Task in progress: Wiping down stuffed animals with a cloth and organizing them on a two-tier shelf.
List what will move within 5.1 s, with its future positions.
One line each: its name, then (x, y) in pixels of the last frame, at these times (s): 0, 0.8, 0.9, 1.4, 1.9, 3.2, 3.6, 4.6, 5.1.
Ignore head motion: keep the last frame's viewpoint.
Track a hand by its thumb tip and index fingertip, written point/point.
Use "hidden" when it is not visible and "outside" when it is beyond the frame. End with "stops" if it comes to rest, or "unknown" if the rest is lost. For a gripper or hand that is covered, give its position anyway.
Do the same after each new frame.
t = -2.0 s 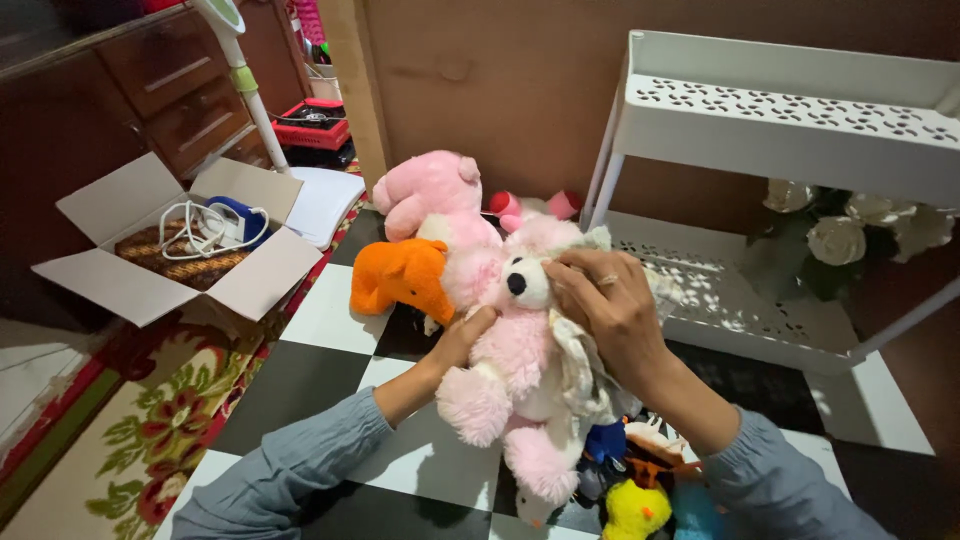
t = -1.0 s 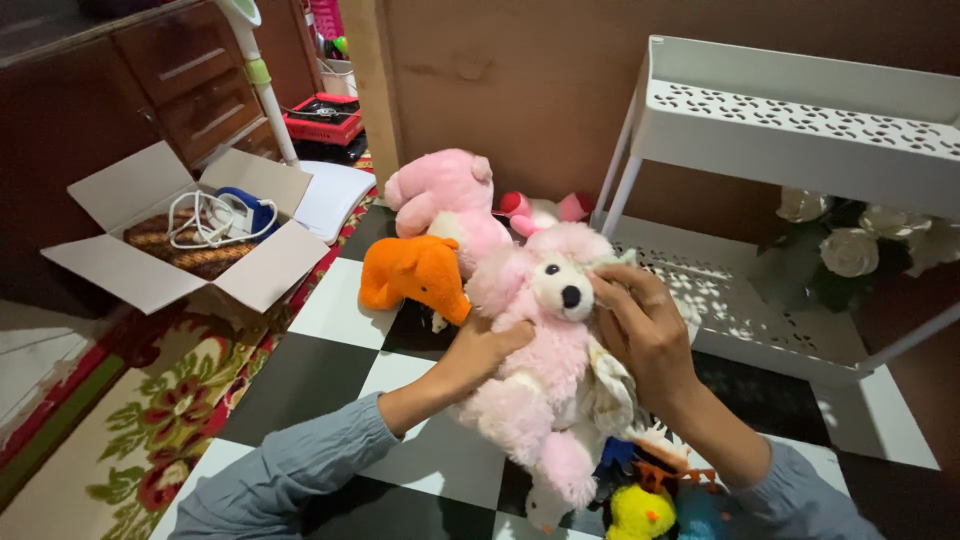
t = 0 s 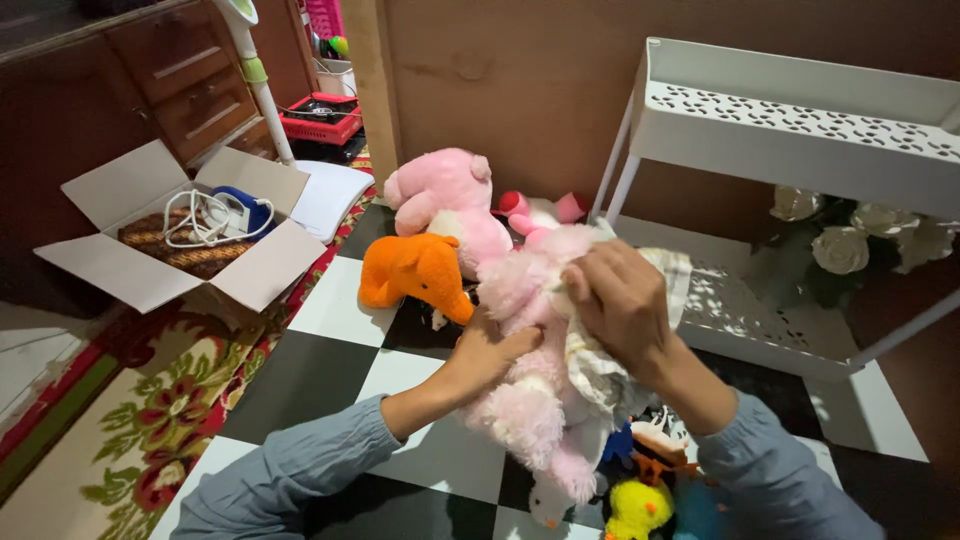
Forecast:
pink plush poodle: (537, 360) (535, 346) (536, 348) (514, 296) (523, 297) outside (811, 2) outside outside
cream checked cloth: (603, 360) (614, 389) (625, 397) (688, 425) stops
left hand: (538, 336)/(535, 288) (515, 310)/(526, 320) (514, 309)/(526, 313) (507, 297)/(519, 292) (504, 290)/(510, 277) outside (748, 52)/outside (664, 64)/(654, 56) (662, 76)/(651, 71)
right hand: (568, 270)/(578, 277) (596, 327)/(596, 307) (612, 339)/(610, 313) (643, 323)/(626, 279) (591, 351)/(584, 345) (922, 1)/outside (848, 55)/(842, 32) (816, 35)/(862, 15) (782, 27)/outside

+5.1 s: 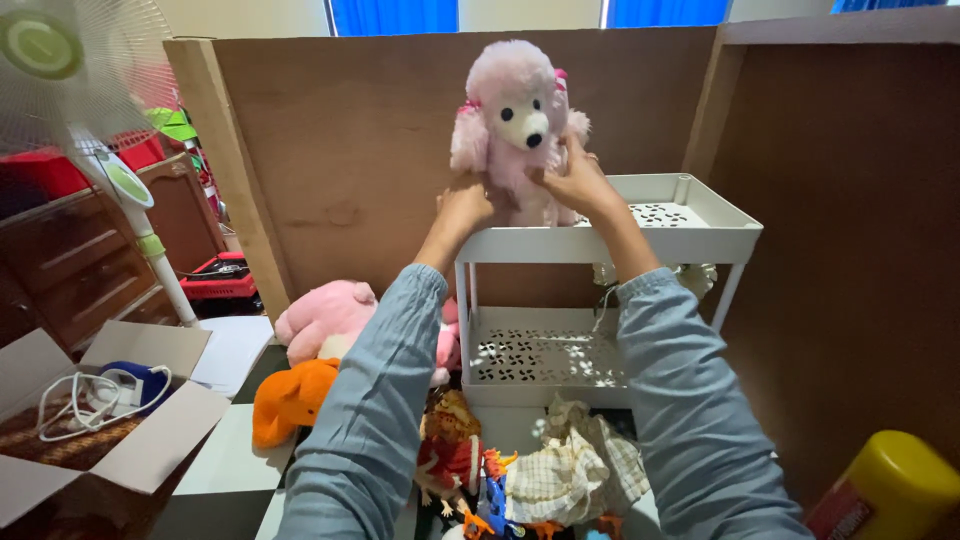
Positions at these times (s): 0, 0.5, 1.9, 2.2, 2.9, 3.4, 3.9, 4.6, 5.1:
pink plush poodle: (518, 144) (519, 147) (508, 149) (507, 148) (509, 203) stops
pink plush bunny with heart: (330, 318) (330, 318) (330, 318) (330, 318) (330, 318) (325, 331) (346, 326) (360, 321) (481, 411)
left hand: (485, 200)/(480, 197) (467, 177)/(474, 172) (460, 192)/(454, 188) (456, 204)/(450, 195) (374, 299)/(371, 283) (340, 381)/(338, 362) (341, 375)/(336, 360) (332, 364)/(298, 316) (363, 374)/(356, 333)
right hand: (529, 168)/(557, 127) (557, 177)/(572, 129) (536, 177)/(549, 156) (535, 184)/(547, 160) (482, 267)/(481, 267) (374, 403)/(372, 369) (399, 346)/(393, 333) (432, 313)/(420, 291) (538, 307)/(522, 303)

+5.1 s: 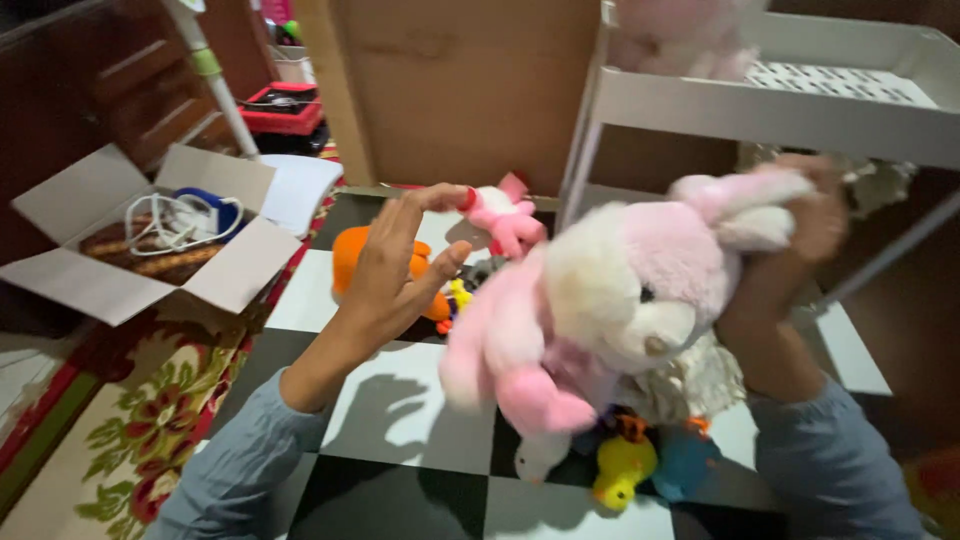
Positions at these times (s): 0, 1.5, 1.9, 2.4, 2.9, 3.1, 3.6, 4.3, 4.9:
cream checked cloth: (690, 381) (669, 368) (657, 361) (641, 340) (652, 348) (645, 323) (614, 259) (650, 329) (662, 365)
pink plush bunny with heart: (593, 307) (521, 355) (524, 373) (521, 374) (532, 370) (529, 372) (517, 369) stops
left hand: (470, 248)/(458, 194) (512, 289)/(537, 301) (530, 306)/(548, 291) (529, 308)/(547, 285) (528, 307)/(546, 289) (526, 306)/(546, 286) (519, 307)/(535, 315) (518, 321)/(535, 323) (516, 311)/(538, 318)
right hand: (703, 187)/(680, 178) (664, 327)/(669, 304) (606, 292)/(596, 262) (586, 320)/(590, 301) (658, 270)/(641, 275) (629, 281)/(604, 247) (578, 310)/(578, 292) (652, 259)/(629, 264) (591, 299)/(578, 288)

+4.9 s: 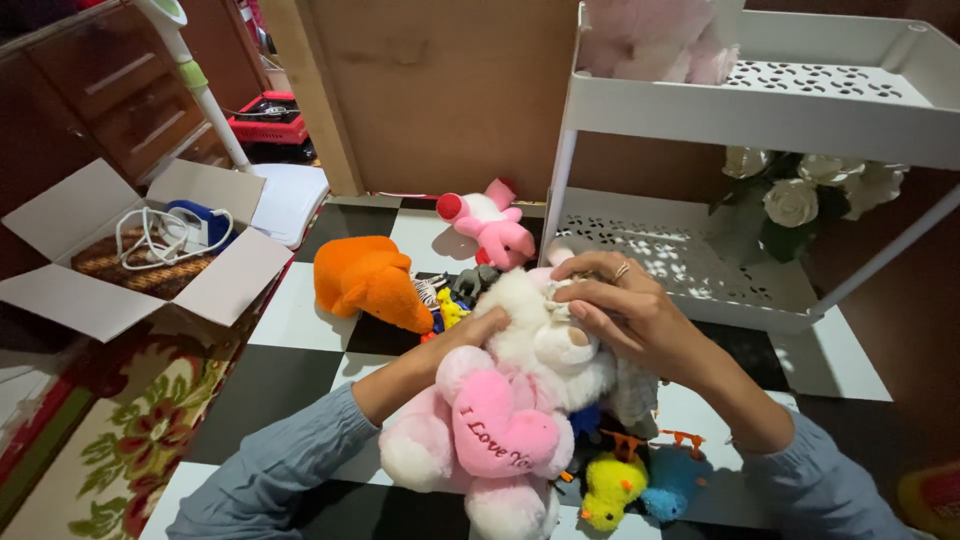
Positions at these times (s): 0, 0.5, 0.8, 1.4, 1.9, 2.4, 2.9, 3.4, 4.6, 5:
cream checked cloth: (634, 382) (637, 367) (639, 375) (637, 368) (640, 379) (638, 382) (627, 369) (622, 298) (630, 382) (621, 387)
pink plush bunny with heart: (510, 382) (512, 383) (510, 386) (510, 386) (507, 386) (506, 385) (492, 367) (488, 364) (498, 367) (501, 372)
left hand: (506, 319)/(530, 326) (510, 317)/(536, 323) (508, 318)/(536, 320) (510, 320)/(538, 308) (507, 318)/(535, 313) (505, 312)/(533, 314) (498, 306)/(529, 309) (478, 302)/(515, 309) (487, 296)/(517, 303) (489, 296)/(522, 302)
right hand: (575, 310)/(562, 297) (603, 310)/(581, 300) (579, 322)/(560, 311) (623, 313)/(587, 298) (590, 318)/(558, 307) (585, 307)/(561, 292) (619, 303)/(600, 284) (572, 341)/(570, 316) (598, 327)/(590, 316) (588, 328)/(589, 322)

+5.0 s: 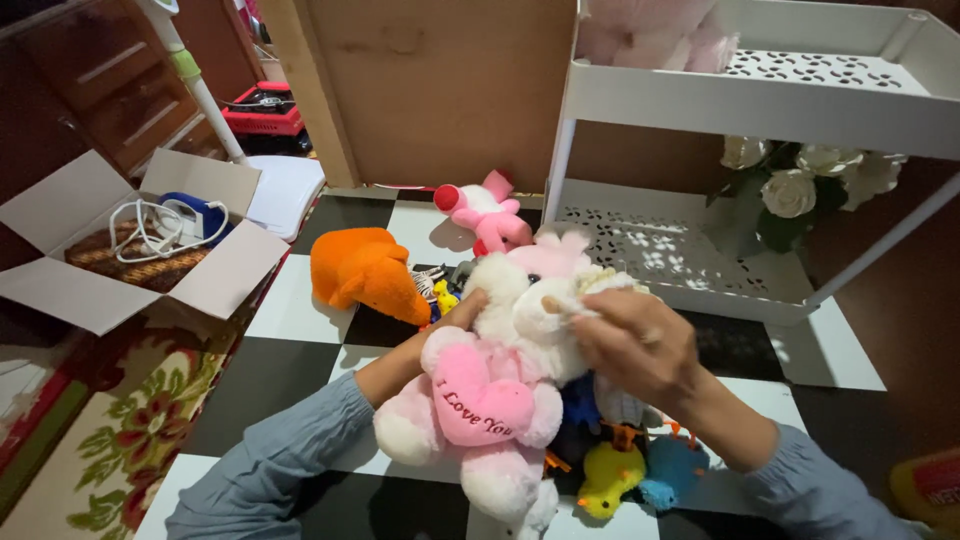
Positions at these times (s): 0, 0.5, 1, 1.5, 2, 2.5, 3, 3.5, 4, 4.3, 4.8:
cream checked cloth: (618, 382) (625, 383) (622, 391) (626, 398) (635, 380) (637, 375) (602, 375) (594, 308) (613, 369) (607, 378) (616, 380)
pink plush bunny with heart: (498, 368) (503, 367) (508, 386) (511, 393) (512, 394) (518, 386) (506, 359) (520, 369) (519, 364) stops
left hand: (486, 291)/(519, 297) (491, 295)/(521, 297) (506, 310)/(526, 285) (512, 320)/(533, 308) (514, 319)/(533, 298) (511, 326)/(534, 301) (490, 291)/(523, 287) stops
right hand: (585, 323)/(587, 317) (591, 324)/(587, 312) (553, 301)/(553, 280) (563, 295)/(572, 309) (571, 300)/(557, 294) (600, 305)/(586, 297) (583, 309)/(578, 285) (587, 333)/(587, 314) (607, 319)/(607, 298) (591, 315)/(588, 302) (617, 317)/(597, 302)

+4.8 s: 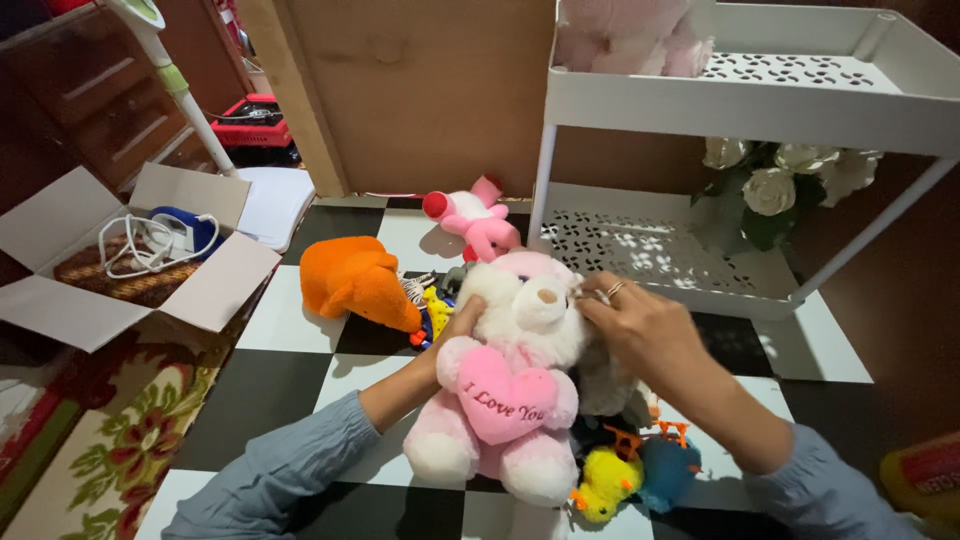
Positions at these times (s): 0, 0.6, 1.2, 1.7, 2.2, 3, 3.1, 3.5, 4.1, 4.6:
cream checked cloth: (606, 378) (598, 371) (598, 368) (603, 377) (588, 387) (587, 348) (579, 369) (597, 371) (626, 398) (626, 398)
pink plush bunny with heart: (507, 364) (505, 369) (517, 372) (520, 374) (517, 382) (509, 371) (504, 368) (510, 355) (509, 294) (538, 305)
left hand: (479, 293)/(513, 294) (482, 296)/(513, 295) (493, 305)/(514, 295) (497, 314)/(515, 297) (500, 321)/(515, 295) (484, 306)/(510, 309) (475, 299)/(512, 301) (467, 296)/(504, 289) (446, 299)/(459, 276) (468, 274)/(472, 223)
right hand: (606, 315)/(586, 301) (590, 314)/(584, 304) (594, 311)/(588, 294) (599, 325)/(597, 309) (538, 311)/(534, 290) (610, 281)/(589, 271) (580, 312)/(572, 288) (600, 310)/(596, 291) (579, 340)/(567, 285) (558, 331)/(579, 269)

